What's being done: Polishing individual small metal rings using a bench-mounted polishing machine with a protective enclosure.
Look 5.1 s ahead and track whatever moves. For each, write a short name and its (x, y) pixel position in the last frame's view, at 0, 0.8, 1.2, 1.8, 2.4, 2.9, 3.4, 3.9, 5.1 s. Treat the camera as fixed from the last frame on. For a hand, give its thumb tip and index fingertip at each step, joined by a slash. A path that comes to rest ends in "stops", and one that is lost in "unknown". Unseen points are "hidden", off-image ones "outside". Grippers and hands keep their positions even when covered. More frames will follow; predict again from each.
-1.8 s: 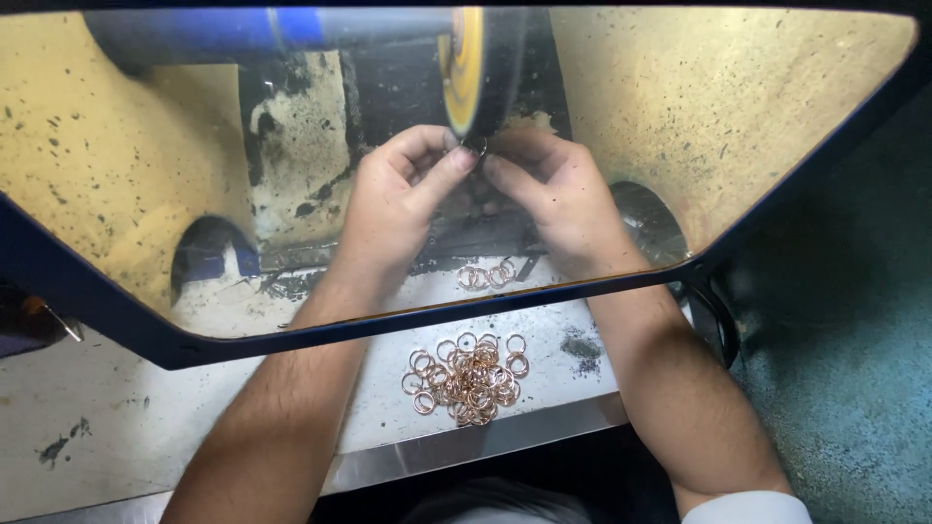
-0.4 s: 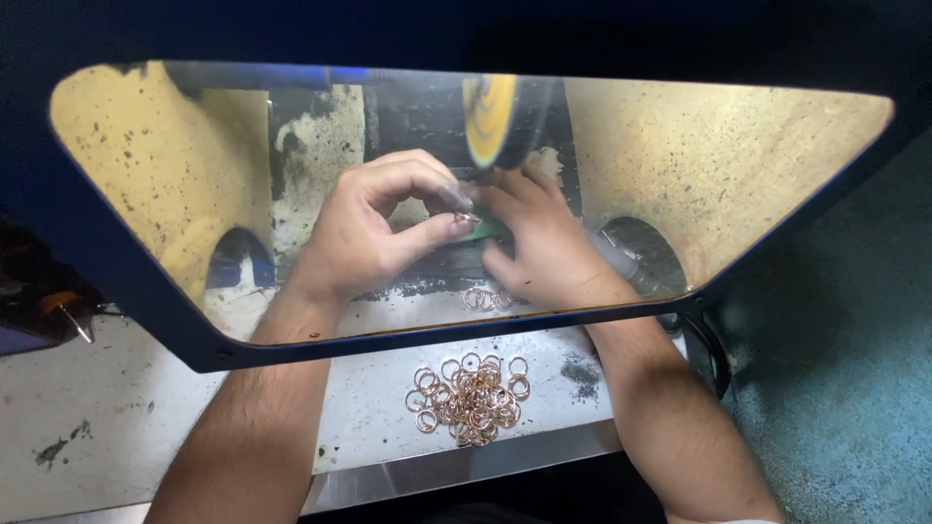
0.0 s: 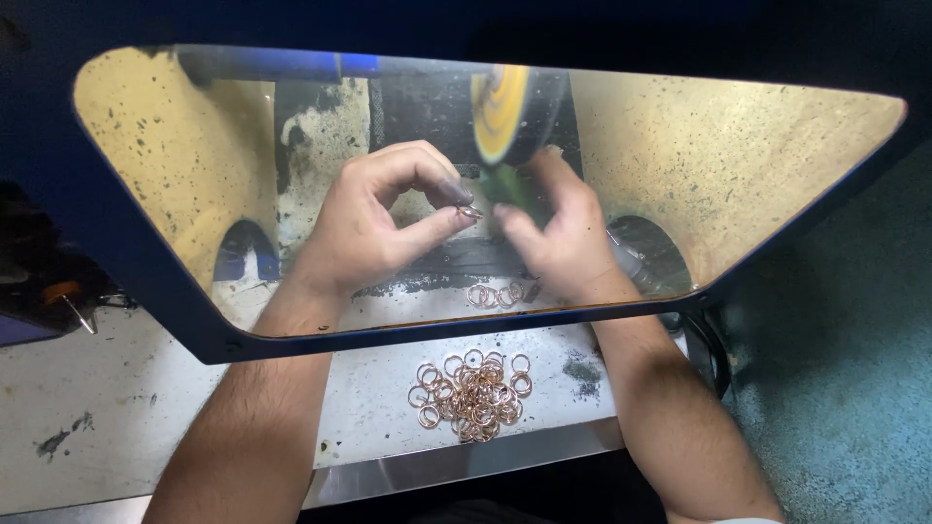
small metal ring: (469, 211) (462, 215) (484, 205) (501, 173) (494, 171) (500, 197) (502, 180) stops
green polishing compound bar: (505, 188) (488, 216) (485, 190) hidden hidden hidden hidden hidden hidden
left hand: (468, 214)/(470, 203) (458, 218)/(458, 212) (480, 223)/(476, 216) (489, 176)/(499, 171) (488, 167)/(492, 166) (498, 196)/(499, 181) (489, 182)/(503, 176) (495, 186)/(510, 183) (494, 185)/(503, 184)
right hand: (492, 208)/(503, 158) (467, 234)/(479, 197) (497, 200)/(496, 184) (507, 174)/(496, 171) (501, 169)/(491, 169) (503, 210)/(509, 199) (502, 184)/(506, 171) stops

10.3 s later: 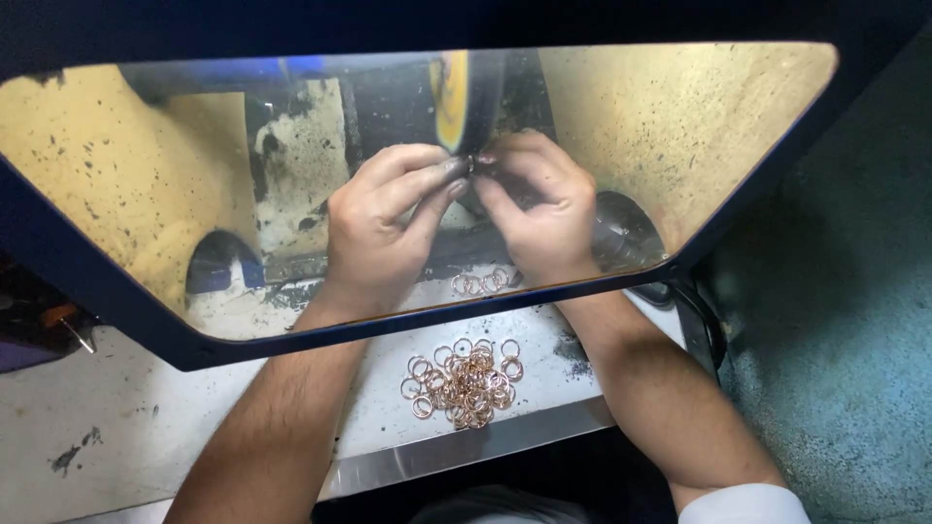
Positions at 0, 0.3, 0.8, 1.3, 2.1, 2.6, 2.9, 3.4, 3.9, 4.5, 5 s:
small metal ring: (470, 166) (472, 162) (471, 164) (470, 166) (473, 164) (466, 162) (477, 166) (473, 224) hidden hidden hidden
small metal ring: (511, 370) (511, 370) (511, 370) (511, 370) (511, 370) (511, 370) (511, 370) (511, 370) (511, 370) (512, 370) (547, 323)
left hand: (459, 174)/(467, 165) (460, 174)/(465, 170) (462, 174)/(466, 169) (459, 174)/(464, 169) (463, 174)/(466, 167) (455, 170)/(457, 168) (467, 180)/(467, 173) (427, 165)/(425, 163) (444, 172)/(436, 180) (440, 169)/(438, 181) (445, 172)/(443, 183)
right hand: (474, 169)/(473, 161) (476, 167)/(475, 157) (473, 168)/(475, 159) (472, 168)/(475, 161) (477, 170)/(480, 158) (473, 166)/(475, 157) (483, 172)/(482, 165) (480, 235)/(479, 225) (527, 282)/(524, 274) (524, 371)/(520, 360) (553, 323)/(550, 321)

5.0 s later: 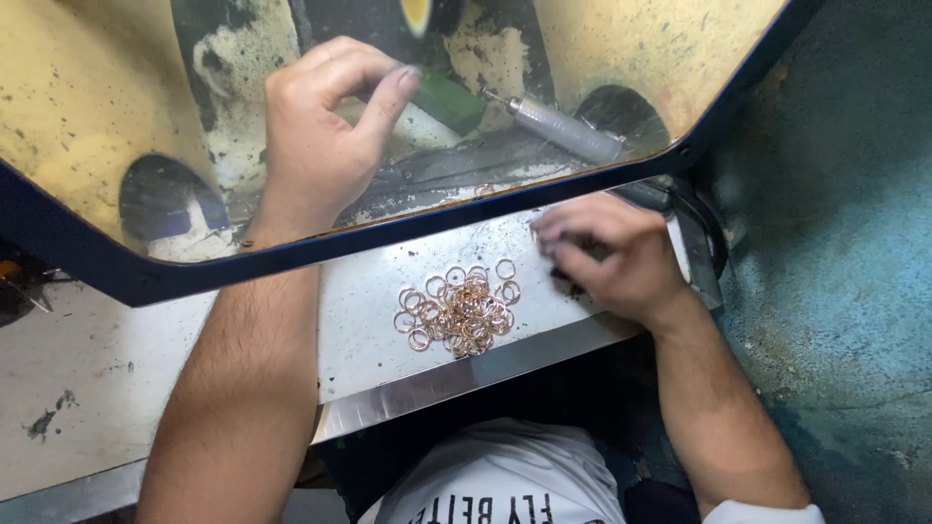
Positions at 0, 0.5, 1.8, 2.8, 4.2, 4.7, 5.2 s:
small metal ring: (542, 242) (432, 90) (436, 115) (437, 103) (435, 109) (438, 116) (436, 109)
left hand: (414, 69)/(414, 84) (428, 103)/(422, 70) (443, 139)/(440, 81) (438, 125)/(438, 94) (436, 133)/(432, 82) (431, 127)/(442, 93) (430, 92)/(438, 97)
right hand: (548, 242)/(544, 240) (441, 88)/(435, 80) (445, 129)/(432, 129) (447, 119)/(437, 118) (442, 127)/(430, 128) (441, 138)/(428, 133) (440, 122)/(434, 115)

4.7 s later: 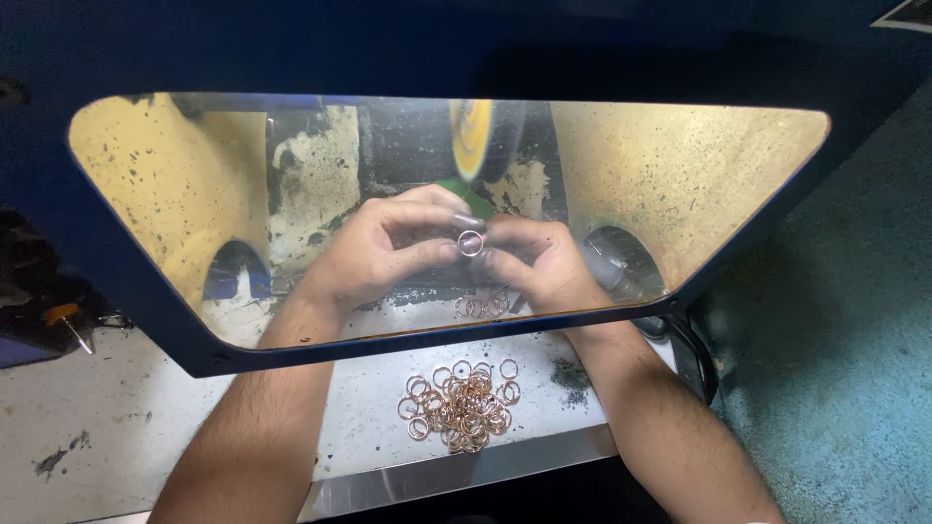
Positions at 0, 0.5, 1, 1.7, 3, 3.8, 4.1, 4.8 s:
small metal ring: (470, 243) (470, 234) (479, 225) (466, 208) (468, 193) (464, 188) (474, 207) (471, 212)
left hand: (463, 251)/(476, 224) (466, 223)/(472, 224) (472, 237)/(481, 218) (459, 212)/(461, 205) (466, 196)/(474, 196) (457, 186)/(462, 182) (469, 212)/(469, 211) (471, 214)/(468, 196)
right hand: (470, 258)/(459, 250) (470, 242)/(466, 234) (480, 234)/(467, 235) (464, 212)/(474, 196) (468, 200)/(470, 191) (472, 190)/(467, 203) (476, 219)/(470, 222) (465, 217)/(477, 214)

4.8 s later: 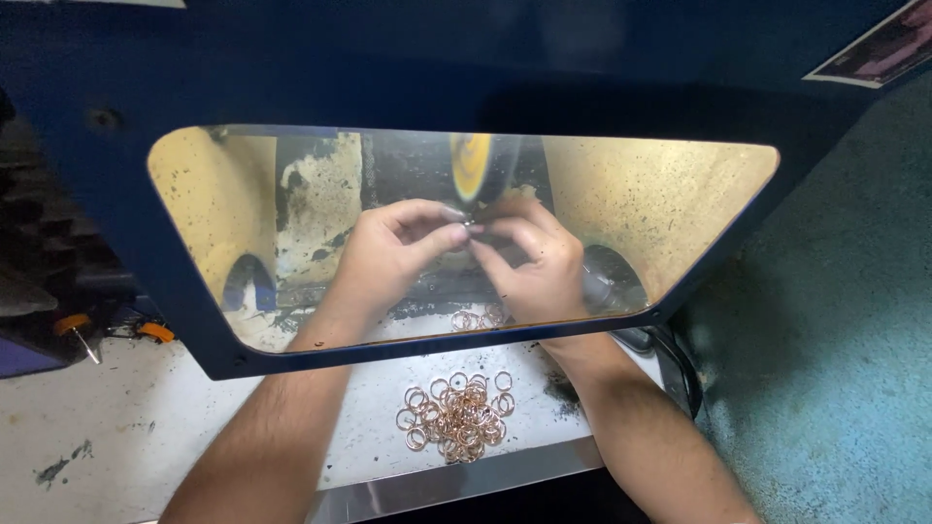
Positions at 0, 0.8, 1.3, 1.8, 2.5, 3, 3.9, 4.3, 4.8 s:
small metal ring: (469, 229) (467, 210) (464, 204) (474, 215) (475, 228) (473, 221) (464, 202) (472, 217) (471, 206)
left hand: (469, 230)/(466, 213) (471, 216)/(478, 213) (463, 204)/(473, 203) (481, 221)/(491, 222) (472, 236)/(475, 231) (465, 221)/(470, 220) (454, 203)/(456, 203) (462, 217)/(464, 218) (461, 207)/(460, 212)
right hand: (463, 233)/(475, 230) (461, 220)/(461, 209) (466, 211)/(464, 208) (478, 228)/(480, 218) (484, 236)/(487, 227) (478, 223)/(481, 212) (465, 202)/(455, 209) (469, 220)/(467, 215) (469, 201)/(453, 206)

